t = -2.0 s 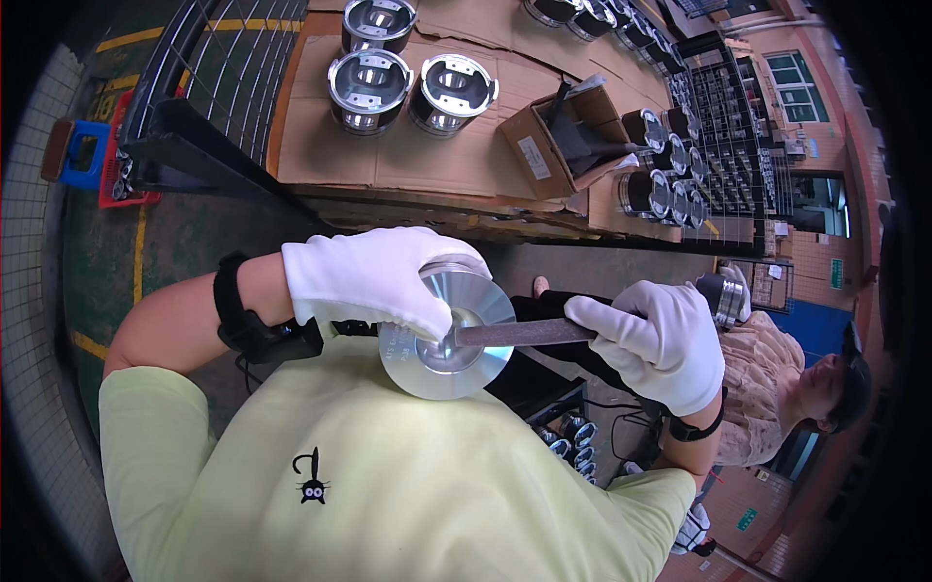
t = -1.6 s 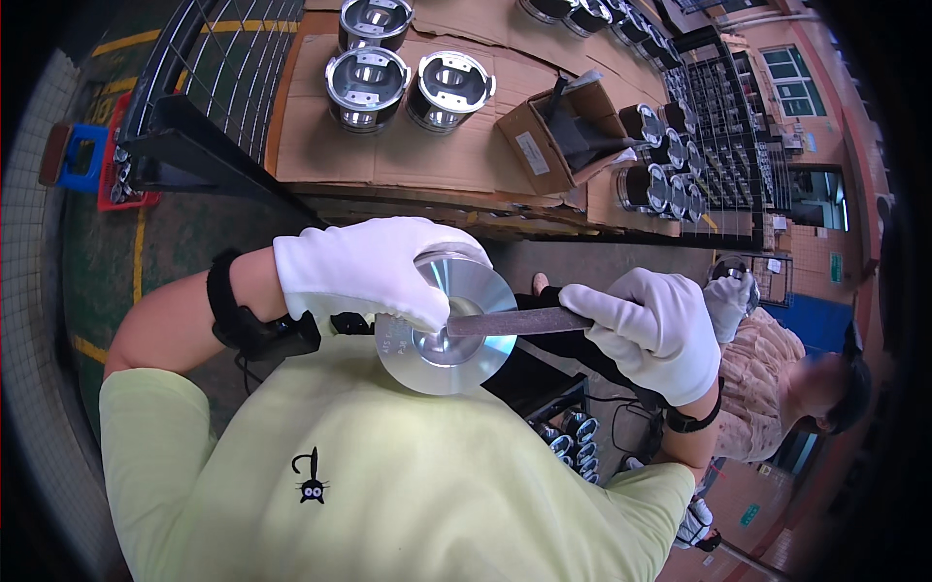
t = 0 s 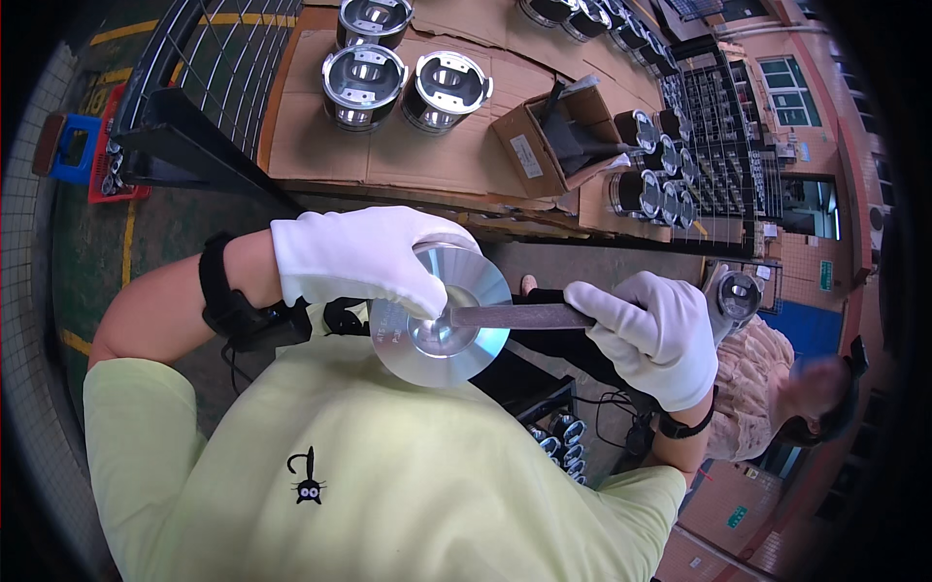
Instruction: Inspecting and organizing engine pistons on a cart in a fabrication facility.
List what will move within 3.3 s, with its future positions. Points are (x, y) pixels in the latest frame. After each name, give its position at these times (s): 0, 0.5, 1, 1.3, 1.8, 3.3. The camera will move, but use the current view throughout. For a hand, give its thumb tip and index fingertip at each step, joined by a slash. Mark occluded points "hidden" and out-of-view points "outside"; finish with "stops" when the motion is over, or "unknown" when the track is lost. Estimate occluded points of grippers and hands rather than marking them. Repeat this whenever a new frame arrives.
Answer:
metal engine piston: (440, 313) (441, 278) (429, 245) (428, 245) (427, 240) (428, 456)
flat metal file: (530, 316) (636, 170) (629, 146) (594, 136) (568, 156) (568, 156)
left hand: (427, 311)/(476, 270) (442, 272)/(465, 250) (423, 248)/(442, 216) (420, 242)/(434, 217) (425, 237)/(441, 216) (409, 445)/(441, 403)
right hand: (600, 316)/(580, 291) (667, 212)/(662, 186) (654, 175)/(650, 164) (613, 156)/(612, 153) (494, 263)/(508, 235) (480, 497)/(491, 478)

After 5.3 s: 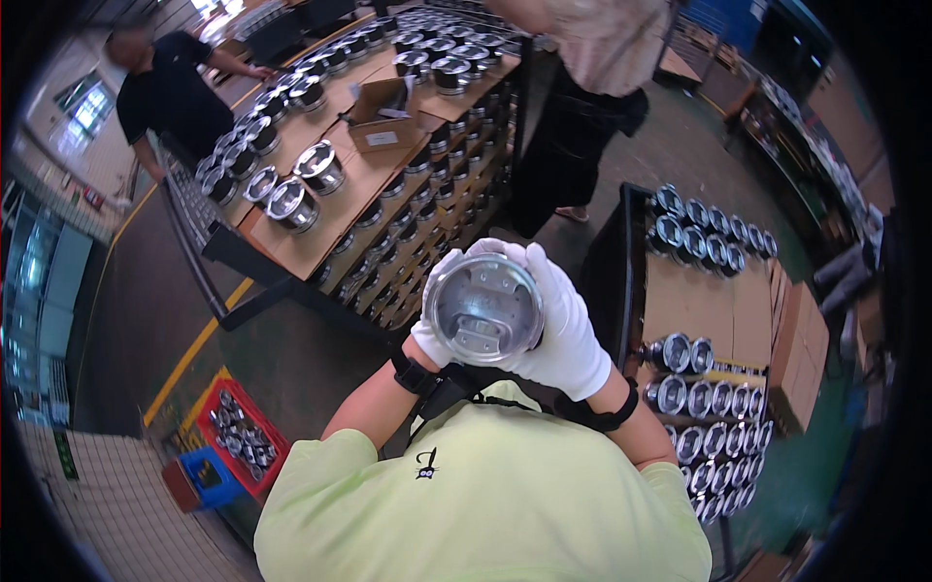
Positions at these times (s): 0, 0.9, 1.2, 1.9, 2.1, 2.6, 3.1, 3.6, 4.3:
metal engine piston: (485, 308) (430, 244) (380, 202) (370, 229) (405, 224) (486, 252) (565, 301) (704, 341) (703, 381)
metal engine piston: (320, 169) (320, 169) (320, 169) (323, 177) (348, 169) (453, 162) (621, 226) (754, 321) (740, 377)
pair of engine pistons: (278, 196) (278, 196) (278, 196) (280, 214) (282, 213) (276, 230) (262, 237) (311, 230) (632, 235)
left hand: (449, 251)/(496, 247) (380, 219)/(401, 211) (352, 227)/(344, 221) (288, 221)/(284, 214) (291, 214)/(289, 202) (276, 218)/(269, 214) (264, 241)/(261, 236) (321, 228)/(324, 223) (617, 234)/(622, 232)
right hand: (484, 347)/(531, 245) (417, 211)/(403, 202) (344, 179)/(335, 175) (346, 210)/(343, 209) (375, 202)/(373, 200) (468, 209)/(464, 210) (589, 262)/(588, 261) (736, 324)/(734, 324) (726, 372)/(724, 374)

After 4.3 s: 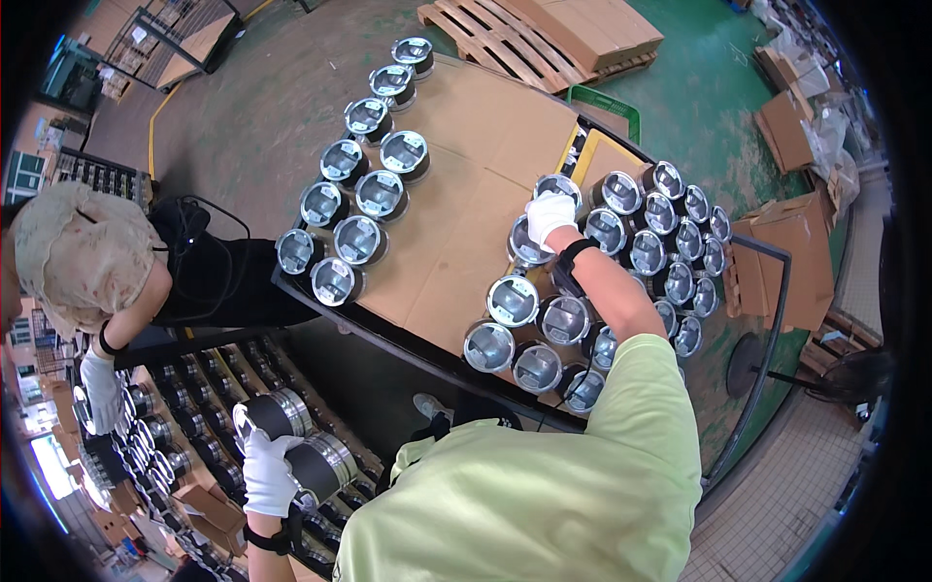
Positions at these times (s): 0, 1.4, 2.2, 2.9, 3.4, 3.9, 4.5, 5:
metal engine piston: (532, 242) (550, 213) stops
metal engine piston: (556, 198) (615, 191) (615, 191) (615, 191) (615, 191) (615, 191) hidden hidden
pair of engine pistons: (296, 444) (506, 127) (564, 153) (567, 154) (586, 149) (590, 155) stops
left hand: (295, 460)/(293, 441) (482, 132)/(494, 135) (568, 157)/(564, 149) (565, 161)/(570, 151) (571, 148)/(596, 142) (315, 372)/(314, 348) (347, 561)/(333, 549) (315, 570)/(307, 566)
right hand: (537, 219)/(538, 218) (594, 340)/(597, 328) (604, 380)/(608, 374) (602, 372)/(606, 364) (593, 362)/(596, 355) (491, 384)/(490, 374) (293, 561)/(290, 558) (198, 539)/(193, 528)

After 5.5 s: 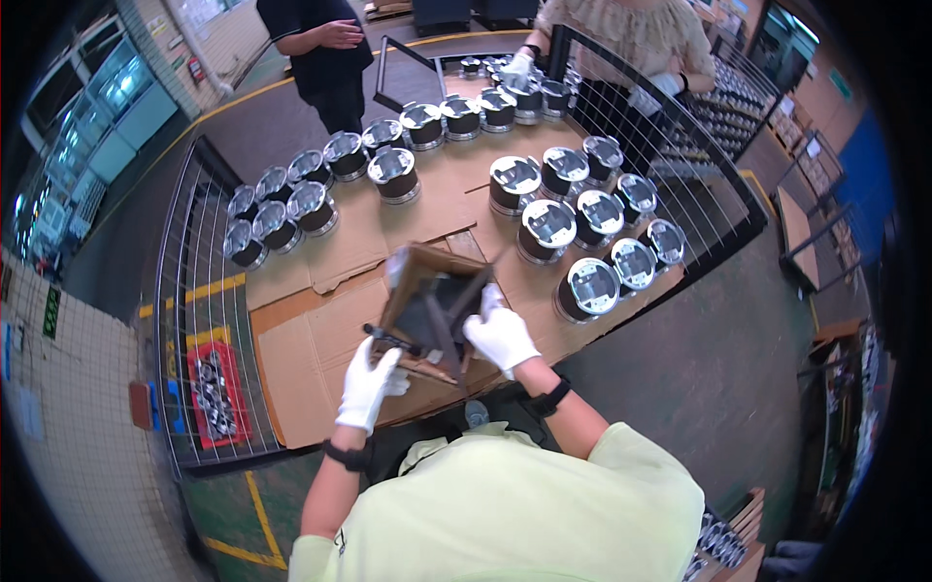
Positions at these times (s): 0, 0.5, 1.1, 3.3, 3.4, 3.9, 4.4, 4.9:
small open cardboard box: (433, 313) (337, 312) stops
metal engine piston: (588, 290) (583, 282) (572, 497) outside outside hidden hidden hidden
left hand: (396, 351)/(379, 336) (301, 401)/(301, 395) (430, 438)/(439, 427) (573, 555)/(577, 542) (581, 556)/(584, 545) (537, 490)/(548, 473) (518, 404)/(527, 380) (555, 216)/(552, 201)
right hand: (475, 318)/(490, 289) (556, 298)/(576, 286) (578, 490)/(588, 495) outside outside outside (660, 356)/(652, 339) (608, 246)/(599, 238)

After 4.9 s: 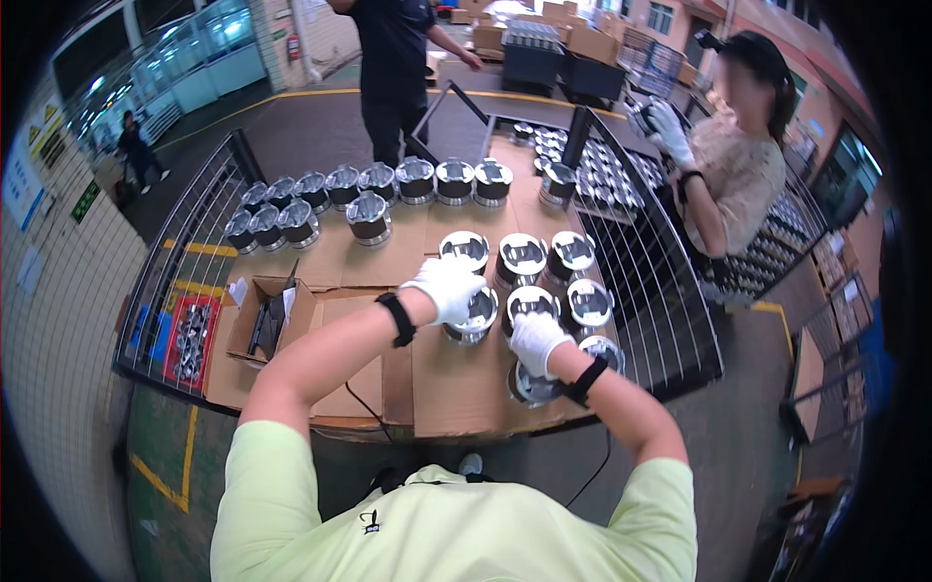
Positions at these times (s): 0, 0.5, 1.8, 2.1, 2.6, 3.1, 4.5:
pair of engine pistons: (532, 346) (528, 343) outside outside outside outside outside
pair of engine pistons: (466, 285) (452, 291) (431, 285) (456, 419) outside outside outside
left hand: (467, 309)/(475, 293) (462, 294)/(462, 284) (448, 295)/(456, 290) (459, 422)/(473, 429) outside outside outside
right hand: (531, 355)/(527, 344) (528, 351)/(525, 339) outside outside outside outside outside

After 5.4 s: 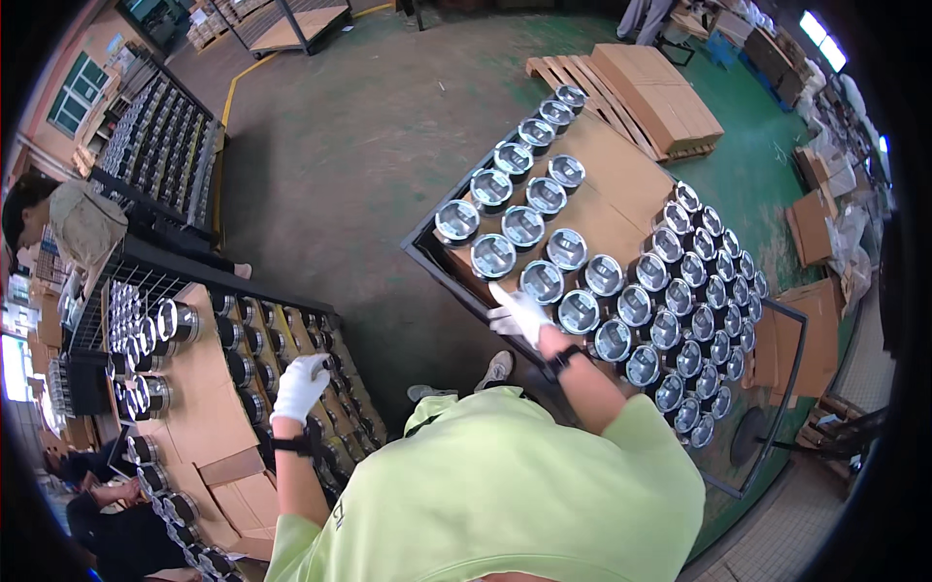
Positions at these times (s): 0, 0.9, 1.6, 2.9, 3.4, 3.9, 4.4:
pair of engine pistons: (555, 185) (555, 185) (555, 185) (552, 183) (555, 177) (566, 158) hidden
pair of engine pistons: (508, 242) (508, 242) (508, 242) (507, 257) (515, 252) (527, 225) hidden
left hand: (328, 372)/(330, 357) (275, 453)/(270, 437) (265, 433)/(258, 414) (509, 268)/(513, 261) (522, 263)/(523, 255) (463, 249)/(471, 239) (207, 423)/(205, 400)
right hand: (508, 284)/(504, 299) (477, 283)/(465, 280) (453, 343)/(463, 340) (548, 192)/(551, 194) (552, 185)/(552, 186) (565, 213)/(560, 200) (260, 319)/(253, 316)

